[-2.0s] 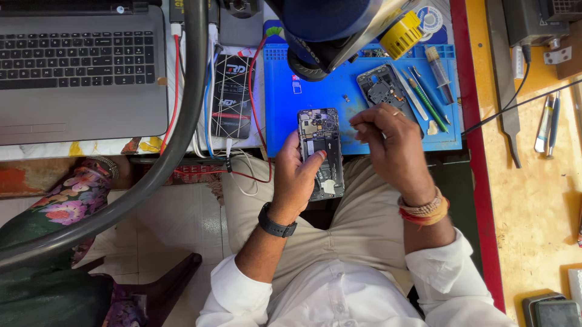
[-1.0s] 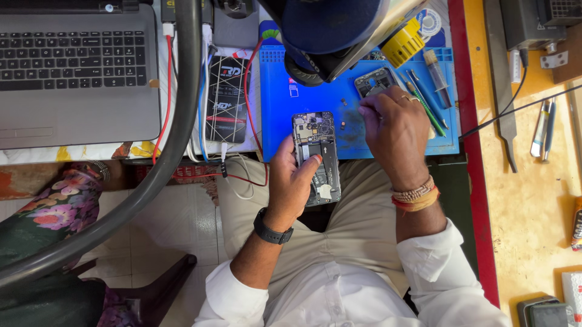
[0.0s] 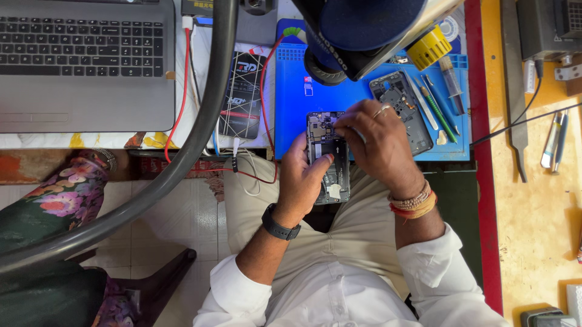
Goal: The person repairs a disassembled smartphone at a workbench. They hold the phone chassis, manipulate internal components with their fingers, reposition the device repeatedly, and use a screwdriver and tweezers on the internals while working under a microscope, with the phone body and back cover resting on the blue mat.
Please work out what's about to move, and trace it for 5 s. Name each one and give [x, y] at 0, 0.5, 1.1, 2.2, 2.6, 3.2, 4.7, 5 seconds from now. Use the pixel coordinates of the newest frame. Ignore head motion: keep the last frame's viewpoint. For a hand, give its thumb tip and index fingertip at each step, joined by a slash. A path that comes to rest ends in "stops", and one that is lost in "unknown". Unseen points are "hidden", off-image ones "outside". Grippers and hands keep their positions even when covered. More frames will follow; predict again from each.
tiny dark phone component: [355, 126] [355, 126] [355, 126] [355, 126] [355, 126] [355, 126] [324, 123] [327, 123]
right hand: [340, 130]/[340, 125] [334, 133]/[333, 128] [341, 136]/[339, 129] [337, 136]/[335, 129] [346, 119]/[350, 116] [366, 115]/[368, 112] [330, 122]/[330, 118] [333, 124]/[334, 118]

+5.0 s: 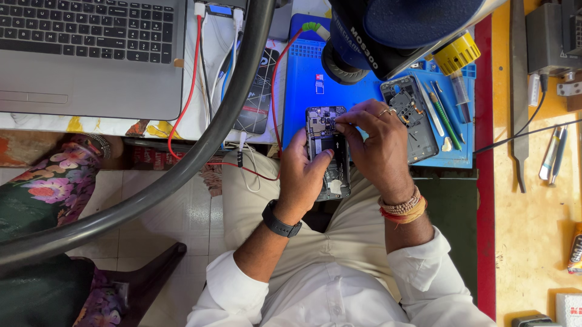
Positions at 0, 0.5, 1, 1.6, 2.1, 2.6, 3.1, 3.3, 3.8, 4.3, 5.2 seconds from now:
right hand: [340, 125]/[342, 118] [336, 129]/[338, 120] [335, 124]/[340, 117] [337, 142]/[335, 129] [336, 144]/[332, 127] [335, 156]/[334, 129] [338, 156]/[337, 131] [339, 155]/[338, 130] [344, 154]/[338, 131] [339, 148]/[339, 133] [343, 146]/[335, 132]

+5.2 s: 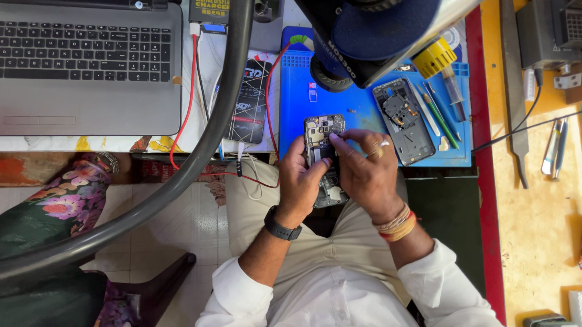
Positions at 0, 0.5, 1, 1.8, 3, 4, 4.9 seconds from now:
opened smartphone chassis: [326, 159] [332, 173] [325, 207] [329, 179] [326, 184] [322, 180] [338, 183]
phone motherboard: [325, 128] [336, 144] [334, 183] [334, 152] [333, 158] [326, 163] [348, 202]
small camera module with flex connector: [351, 111] [351, 111] [351, 111] [351, 111] [351, 111] hidden [369, 191]
left hand: [326, 159]/[326, 134] [332, 176]/[337, 147] [322, 206]/[329, 177] [327, 178]/[329, 142] [323, 181]/[319, 138] [320, 166]/[316, 161] [326, 199]/[338, 193]
right hand: [341, 150]/[332, 137] [370, 149]/[350, 140] [366, 181]/[350, 175] [367, 161]/[350, 150] [361, 158]/[359, 146] [346, 113]/[348, 112] [377, 189]/[377, 187]

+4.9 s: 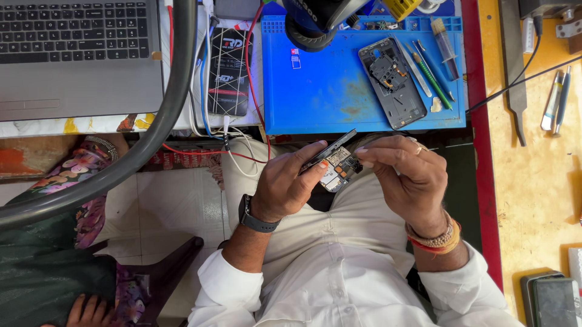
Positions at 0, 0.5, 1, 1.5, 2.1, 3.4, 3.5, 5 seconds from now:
opened smartphone chassis: [327, 152] [329, 152] [333, 153] [335, 152] [334, 150] [339, 151] [338, 151] [346, 154]
phone motherboard: [337, 170] [337, 173] [341, 173] [341, 171] [341, 168] [346, 172] [346, 172] [353, 180]
small camera module with flex connector: [355, 155] [347, 160] [350, 168] [347, 166] [347, 163] [348, 165] [348, 166] [353, 172]
left hand: [317, 169]/[326, 161] [323, 168]/[323, 163] [324, 173]/[329, 165] [326, 172]/[330, 162] [326, 170]/[331, 159] [328, 169]/[336, 161] [328, 170]/[334, 162] [333, 170]/[341, 166]
right hand: [366, 154]/[364, 152] [354, 161]/[355, 157] [364, 173]/[360, 166] [360, 170]/[353, 162] [359, 168]/[355, 158] [359, 165]/[358, 161] [360, 165]/[358, 161] [362, 170]/[361, 166]

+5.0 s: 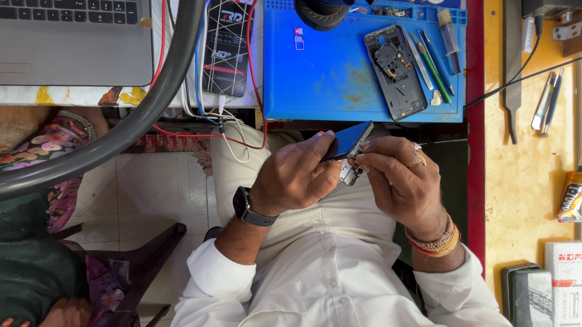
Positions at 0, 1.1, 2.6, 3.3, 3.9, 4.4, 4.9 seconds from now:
opened smartphone chassis: [346, 144] [343, 144] [339, 144] [331, 153] [324, 149] [329, 157] [329, 161]
phone motherboard: [351, 170] [349, 168] [346, 156] [335, 131] [328, 118] [332, 127] [333, 131]
left hand: [331, 160]/[340, 155] [332, 166]/[338, 155] [328, 157]/[330, 150] [327, 144]/[324, 125] [312, 129]/[314, 105] [306, 130]/[320, 126] [311, 128]/[322, 131]
right hand: [360, 160]/[361, 156] [360, 160]/[363, 156] [360, 157]/[364, 152] [358, 143]/[369, 127] [352, 139]/[353, 130] [355, 130]/[359, 109] [359, 132]/[359, 122]

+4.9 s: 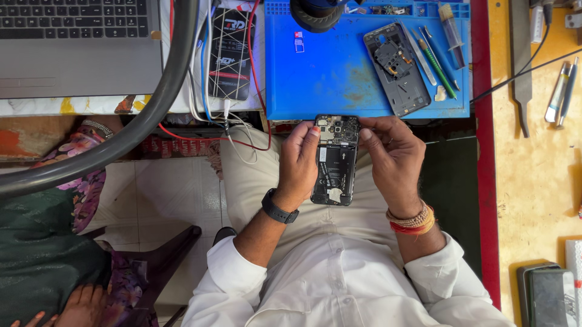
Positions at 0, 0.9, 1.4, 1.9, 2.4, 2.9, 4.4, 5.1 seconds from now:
opened smartphone chassis: [335, 160] [338, 165] [336, 165] [330, 166] [328, 159] [329, 125] [335, 92] [331, 90]
phone motherboard: [337, 131] [341, 134] [340, 136] [338, 139] [339, 131] [324, 92] [309, 77] [311, 77]
left hand: [316, 128]/[327, 131] [323, 131]/[339, 128] [329, 135]/[340, 130] [327, 138]/[335, 135] [324, 144]/[330, 130] [326, 132]/[313, 111] [327, 115]/[321, 82] [325, 105]/[317, 79]
right hand: [364, 131]/[363, 120] [362, 134]/[364, 125] [360, 137]/[365, 129] [362, 133]/[355, 122] [358, 125]/[351, 121] [357, 102]/[365, 89] [342, 122]/[356, 78] [326, 117]/[335, 72]

